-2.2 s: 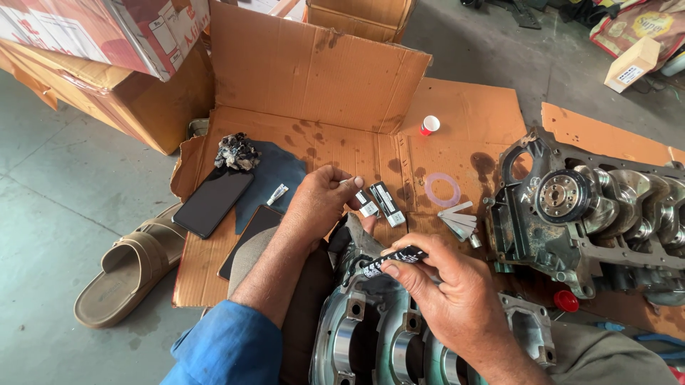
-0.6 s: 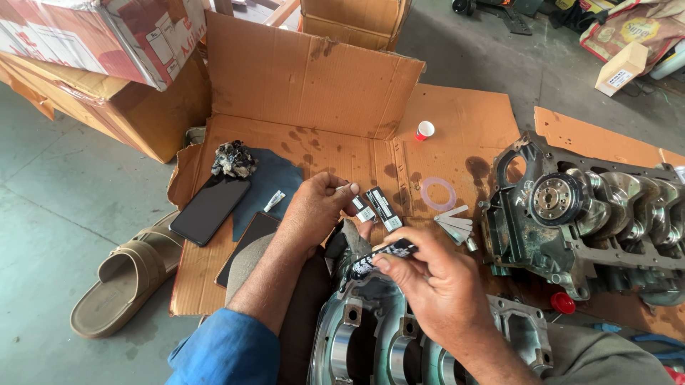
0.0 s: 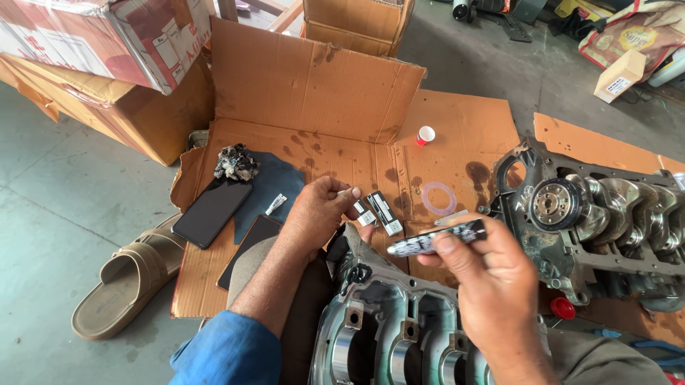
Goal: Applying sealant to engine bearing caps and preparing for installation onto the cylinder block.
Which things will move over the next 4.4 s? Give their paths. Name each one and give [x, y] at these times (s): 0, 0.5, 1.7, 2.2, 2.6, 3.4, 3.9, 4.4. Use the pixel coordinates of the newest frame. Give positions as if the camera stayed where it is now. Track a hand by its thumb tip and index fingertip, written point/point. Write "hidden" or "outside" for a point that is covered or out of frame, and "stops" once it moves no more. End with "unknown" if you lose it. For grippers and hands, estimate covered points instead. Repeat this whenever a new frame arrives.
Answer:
black sealant tube: [437, 238] [420, 259] [419, 264] [423, 258] [429, 264] [440, 270] [446, 273] [447, 272]
right hand: [441, 243]/[439, 228] [423, 267]/[423, 249] [419, 272]/[422, 256] [428, 261]/[431, 245] [432, 272]/[435, 254] [441, 280]/[443, 260] [447, 280]/[449, 262] [449, 278]/[451, 260]

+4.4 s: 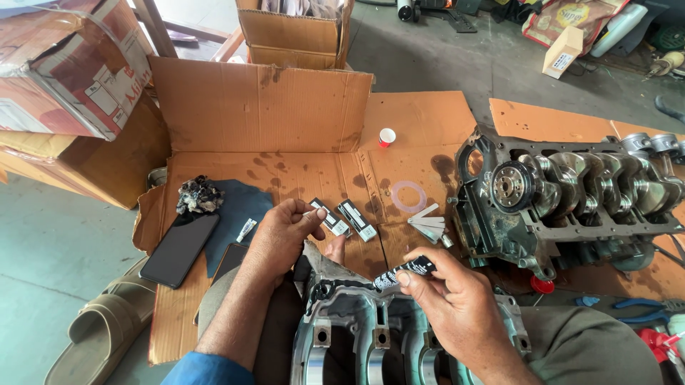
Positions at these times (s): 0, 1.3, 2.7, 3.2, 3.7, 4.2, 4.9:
black sealant tube: [404, 273] [412, 280] [429, 274] [437, 275] [444, 274] [447, 276] [449, 276]
right hand: [406, 278]/[406, 260] [412, 286]/[414, 269] [431, 280]/[430, 263] [438, 279]/[437, 264] [445, 279]/[443, 264] [450, 282]/[449, 266] [452, 281]/[451, 267]

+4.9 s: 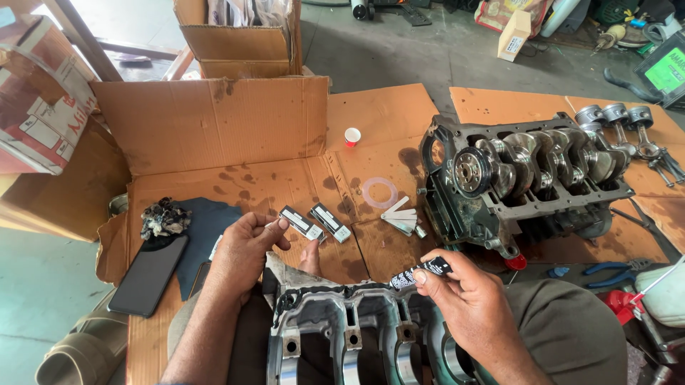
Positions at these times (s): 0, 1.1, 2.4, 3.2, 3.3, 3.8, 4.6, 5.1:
black sealant tube: [418, 273] [427, 279] [422, 274] [438, 275] [442, 276] [446, 273] [453, 274] [458, 274]
right hand: [421, 277]/[420, 263] [431, 284]/[427, 269] [424, 278]/[424, 262] [439, 280]/[439, 264] [440, 280]/[440, 265] [447, 277]/[444, 263] [454, 277]/[451, 262] [459, 276]/[458, 262]

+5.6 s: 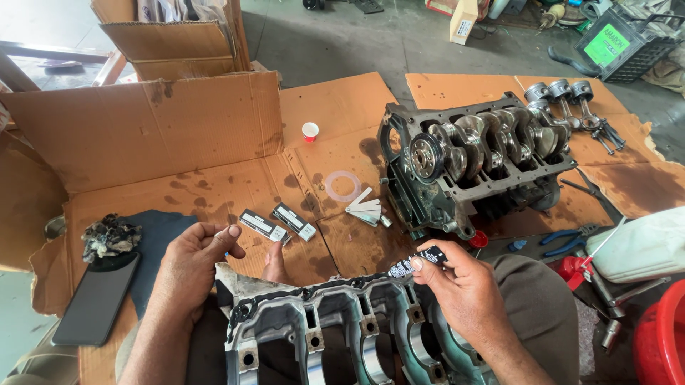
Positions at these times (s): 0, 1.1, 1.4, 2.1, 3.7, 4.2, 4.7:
black sealant tube: [416, 262] [422, 263] [422, 263] [439, 256] hidden hidden hidden
dark crumpled rag: hidden hidden hidden hidden [493, 264] [469, 267] [449, 270]
right hand: [417, 265]/[414, 251] [422, 266]/[421, 251] [424, 266]/[423, 251] [440, 258]/[436, 243] [540, 295]/[529, 275] [429, 278]/[433, 273] [455, 282]/[457, 275]

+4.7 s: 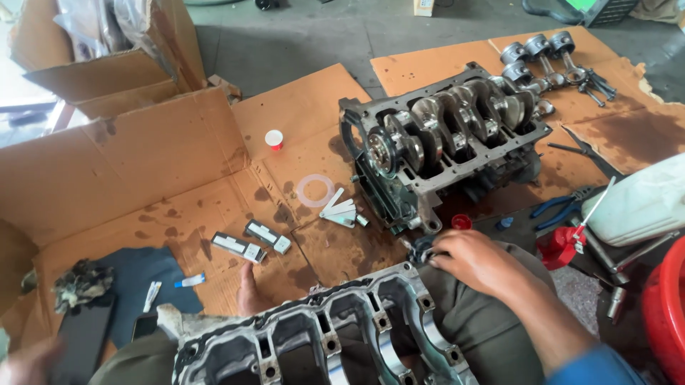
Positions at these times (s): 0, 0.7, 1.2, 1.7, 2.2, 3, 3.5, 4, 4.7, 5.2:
black sealant tube: hidden [172, 252] [178, 251] [178, 248] [181, 247] [155, 241] [199, 333] [399, 342] [466, 267] [444, 251]
dark crumpled rag: [422, 251] [404, 259] [373, 263] [382, 257] [384, 259] [364, 247] stops
small thin stick: hidden hidden hidden hidden hidden hidden hidden hidden [136, 242] [155, 246]
left hand: [46, 300]/[43, 288] [179, 244]/[197, 256] [184, 241]/[200, 253] [185, 239]/[202, 251] [186, 239]/[203, 250] [164, 239]/[176, 235] [62, 294]/[73, 276] [241, 384]/[251, 367] [138, 241]/[146, 234] [155, 249]/[161, 244]
right hand: [432, 261]/[436, 254] [423, 261]/[429, 248] [396, 265]/[390, 253] [400, 261]/[400, 255] [399, 265]/[399, 261] [411, 249]/[418, 235] [401, 313]/[386, 283] [408, 335]/[390, 319] [471, 276]/[462, 261] [453, 257]/[449, 240]

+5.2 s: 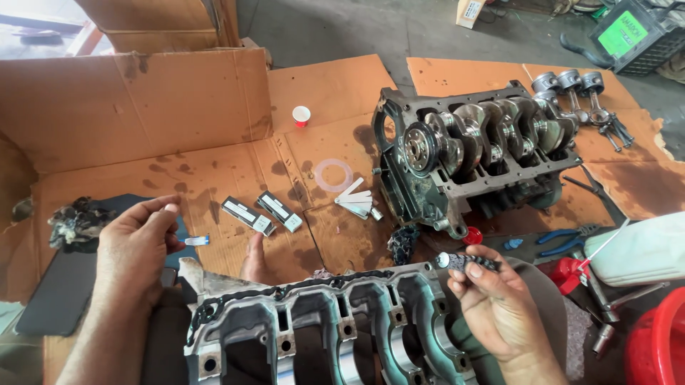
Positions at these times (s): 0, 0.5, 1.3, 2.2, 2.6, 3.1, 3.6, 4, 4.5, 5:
black sealant tube: [468, 263] [457, 262] [418, 253] [420, 256] [426, 252] [433, 252] [439, 252] [443, 252] [444, 257] [454, 261]
small thin stick: [171, 203] [173, 207] [197, 216] [198, 217] hidden hidden hidden hidden hidden hidden
left hand: [172, 207]/[178, 203] [170, 211]/[178, 202] [196, 220]/[202, 215] stops
right hand: [477, 271]/[475, 254] [466, 260]/[464, 247] [418, 259]/[418, 239] [418, 262]/[419, 243] [425, 260]/[425, 240] [431, 258]/[433, 240] [438, 257]/[439, 241] [440, 257]/[441, 242] [444, 263]/[445, 245] [453, 266]/[455, 248]

